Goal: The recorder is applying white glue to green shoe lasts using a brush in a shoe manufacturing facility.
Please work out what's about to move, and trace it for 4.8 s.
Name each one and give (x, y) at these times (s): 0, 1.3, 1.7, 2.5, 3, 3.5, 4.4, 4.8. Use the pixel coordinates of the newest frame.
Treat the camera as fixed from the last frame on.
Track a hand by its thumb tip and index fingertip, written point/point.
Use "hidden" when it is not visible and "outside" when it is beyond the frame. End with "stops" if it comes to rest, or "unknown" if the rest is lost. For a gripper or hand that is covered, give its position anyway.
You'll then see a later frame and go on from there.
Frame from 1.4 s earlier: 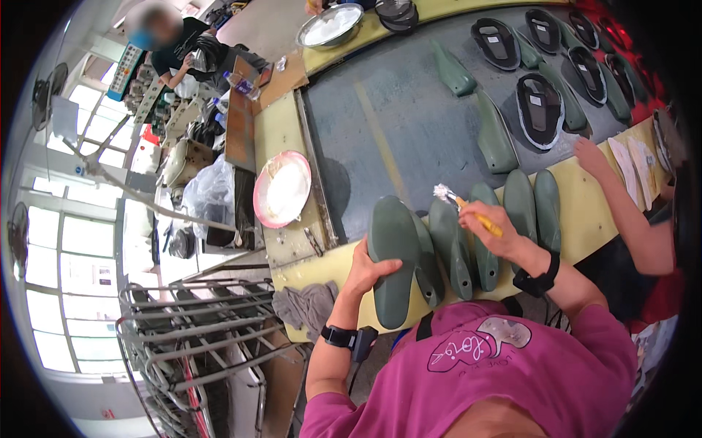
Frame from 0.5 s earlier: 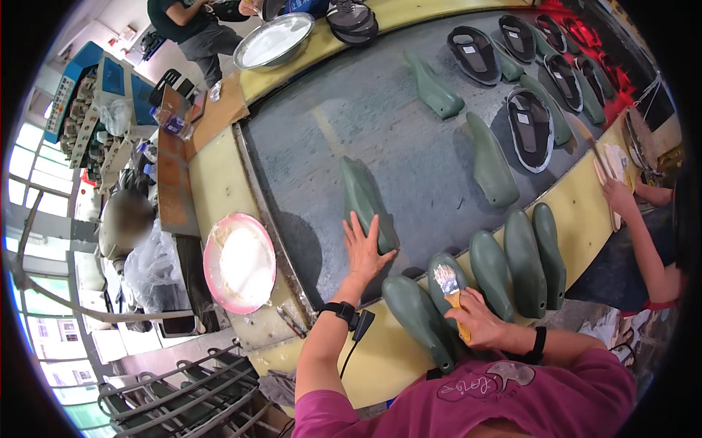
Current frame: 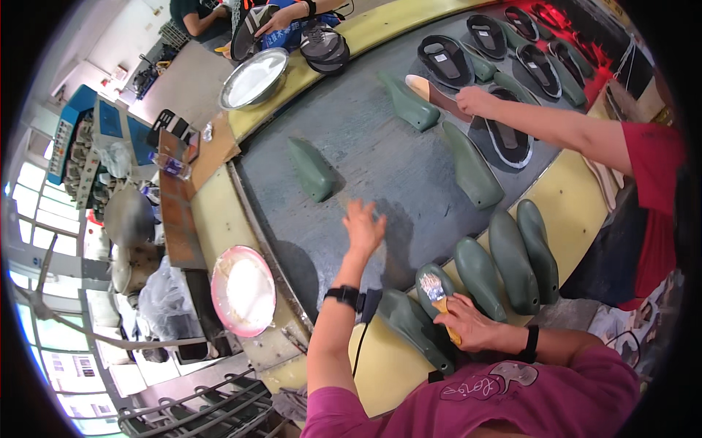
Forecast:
glue brush with yellow handle: (442, 307) (436, 293) (434, 290) (427, 295) (439, 304) (438, 281) (479, 283) (472, 278)
green shoe last: (412, 328) (412, 328) (412, 328) (409, 329) (393, 334) (405, 350) (392, 215) (413, 212)
green shoe last: (479, 278) (479, 278) (479, 278) (479, 278) (479, 278) (479, 278) (479, 278) (474, 292)
right hand: (453, 337)/(436, 320) (444, 315)/(432, 307) (444, 310)/(431, 301) (436, 318)/(423, 308) (440, 310)/(434, 304) (442, 282)/(437, 286) (478, 302)/(478, 295) (470, 295)/(471, 289)

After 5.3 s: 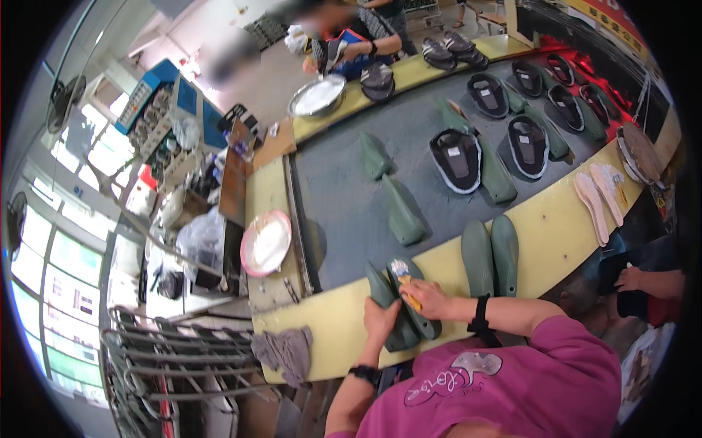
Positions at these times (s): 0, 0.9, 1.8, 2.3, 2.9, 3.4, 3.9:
glue brush with yellow handle: (406, 284) (344, 285) (386, 272) (399, 275) (384, 261) (410, 253) (398, 258)
green shoe last: (389, 308) (327, 320) (323, 239) (311, 188) (318, 189) stops
green shoe last: (417, 299) (408, 297) (412, 293) (411, 288) (406, 289) (392, 302) (383, 312)
left hand: (398, 302)/(377, 299) (344, 323)/(354, 304) (352, 271)/(334, 253) (329, 207)/(310, 197) (390, 295)/(381, 282) (388, 313)/(378, 292) (384, 317)/(384, 292)
right hand: (407, 295)/(406, 289) (386, 278)/(387, 281) (416, 310)/(405, 296) (418, 313)/(408, 298) (405, 299)/(400, 285) (426, 263)/(426, 256) (409, 260)/(407, 259)

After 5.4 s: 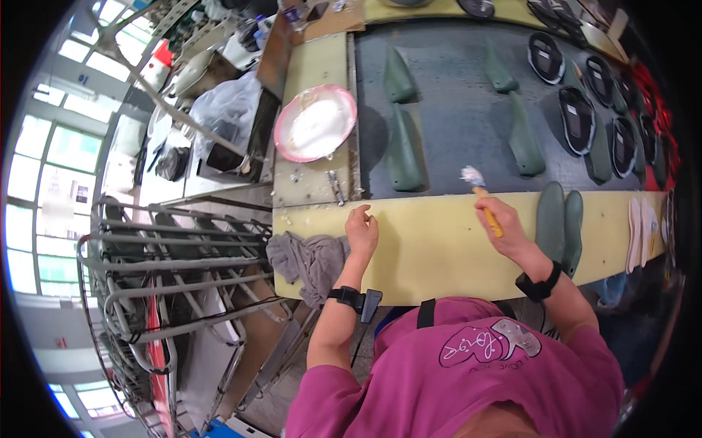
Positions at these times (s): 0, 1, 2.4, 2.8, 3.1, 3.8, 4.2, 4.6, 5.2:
glue brush with yellow handle: (483, 199) (323, 171) stops
left hand: (371, 221)/(367, 206) (357, 241)/(345, 229) (392, 291)/(396, 272) (355, 340)/(352, 325) (324, 381)/(322, 370) (321, 421)/(320, 416) (292, 406)/(293, 401) (270, 404)/(270, 399) (237, 379)/(228, 379)
right hand: (481, 211)/(482, 204) (340, 194)/(327, 184) (419, 288)/(413, 278) (365, 336)/(370, 333) (329, 307)/(325, 301) (314, 200)/(319, 192) (319, 277)/(325, 270) (293, 371)/(291, 364) (256, 352)/(246, 350)

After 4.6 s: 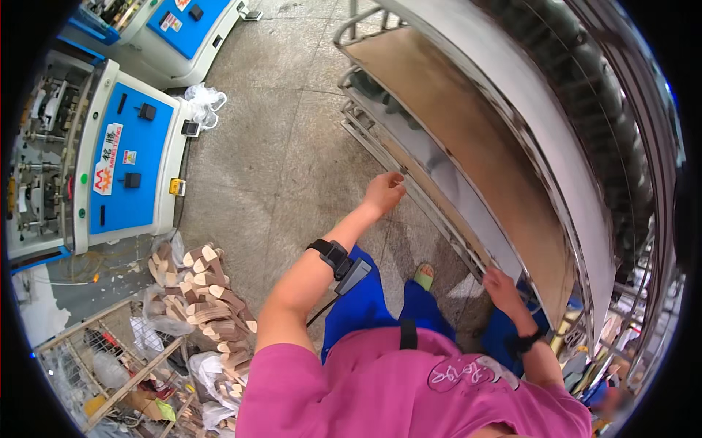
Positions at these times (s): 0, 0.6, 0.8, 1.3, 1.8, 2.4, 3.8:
green shoe last: hidden hidden hidden (419, 149) (419, 268) (521, 373) (544, 387)
green shoe last: hidden hidden hidden (450, 180) (461, 289) (497, 391) (532, 392)
left hand: (403, 189)/(402, 180) (440, 119)/(439, 98) (432, 117)/(433, 103) (417, 156)/(415, 140) (377, 269)/(381, 251) (497, 346)/(492, 335) (543, 364)/(530, 365)
right hand: (488, 282)/(489, 272) (438, 137)/(447, 124) (430, 144)/(439, 133) (445, 192)/(460, 184) (492, 312)/(494, 300) (512, 417)/(513, 411) (513, 420)/(518, 419)

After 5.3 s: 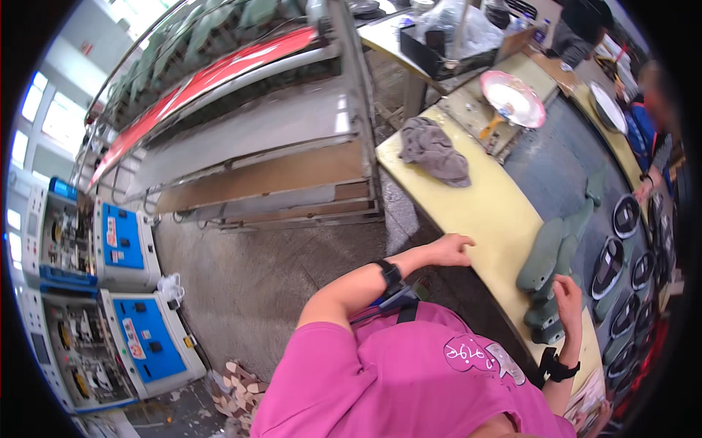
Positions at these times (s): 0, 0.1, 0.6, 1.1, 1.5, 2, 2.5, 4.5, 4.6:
green shoe last: hidden hidden hidden hidden hidden hidden (207, 218) (204, 335) (209, 339)
green shoe last: hidden hidden hidden hidden hidden hidden (228, 211) (237, 244) (240, 243)
left hand: (466, 264)/(473, 247) (424, 260)/(432, 248) (299, 278)/(300, 268) (251, 261)/(255, 257) (202, 217)/(199, 215) (196, 189)/(198, 185) (208, 223)/(207, 219) (207, 338)/(202, 330) (210, 341)/(206, 336)
right hand: (554, 289)/(555, 284) (518, 278)/(518, 271) (319, 254)/(324, 249) (260, 237)/(264, 236) (223, 209)/(228, 197) (215, 197)/(212, 186) (224, 210)/(229, 200) (242, 257)/(246, 245) (245, 255)/(249, 243)

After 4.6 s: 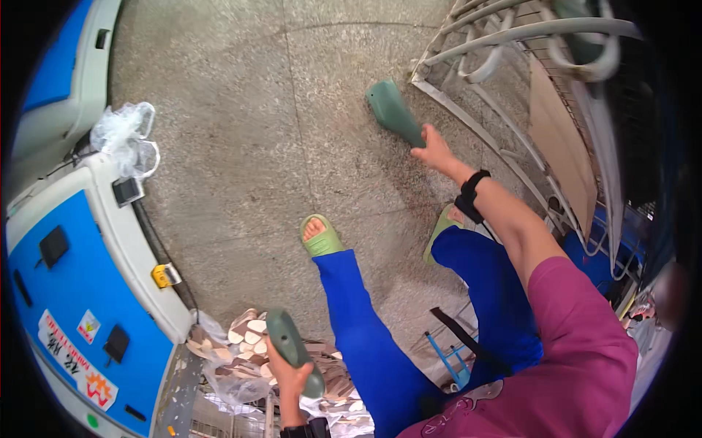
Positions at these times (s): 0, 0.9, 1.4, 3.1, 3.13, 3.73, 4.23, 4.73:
green shoe last: (293, 350) (318, 392) (271, 401) (622, 332) (622, 332) (623, 335) (616, 320) (618, 319)
green shoe last: (396, 114) (401, 174) (563, 339) (613, 362) (614, 360) (614, 328) (616, 329) (618, 320)
left hand: (308, 363)/(270, 334) (319, 397)/(302, 384) (278, 417)/(250, 371) (620, 336)/(628, 325) (619, 336)/(628, 324) (621, 335)/(619, 342) (618, 318)/(622, 313) (618, 324)/(618, 313)
right hand: (408, 154)/(419, 130) (413, 191)/(404, 180) (559, 380)/(535, 341) (616, 361)/(613, 362) (616, 359)/(613, 361) (604, 339)/(605, 336) (609, 336)/(609, 333) (615, 324)/(613, 323)

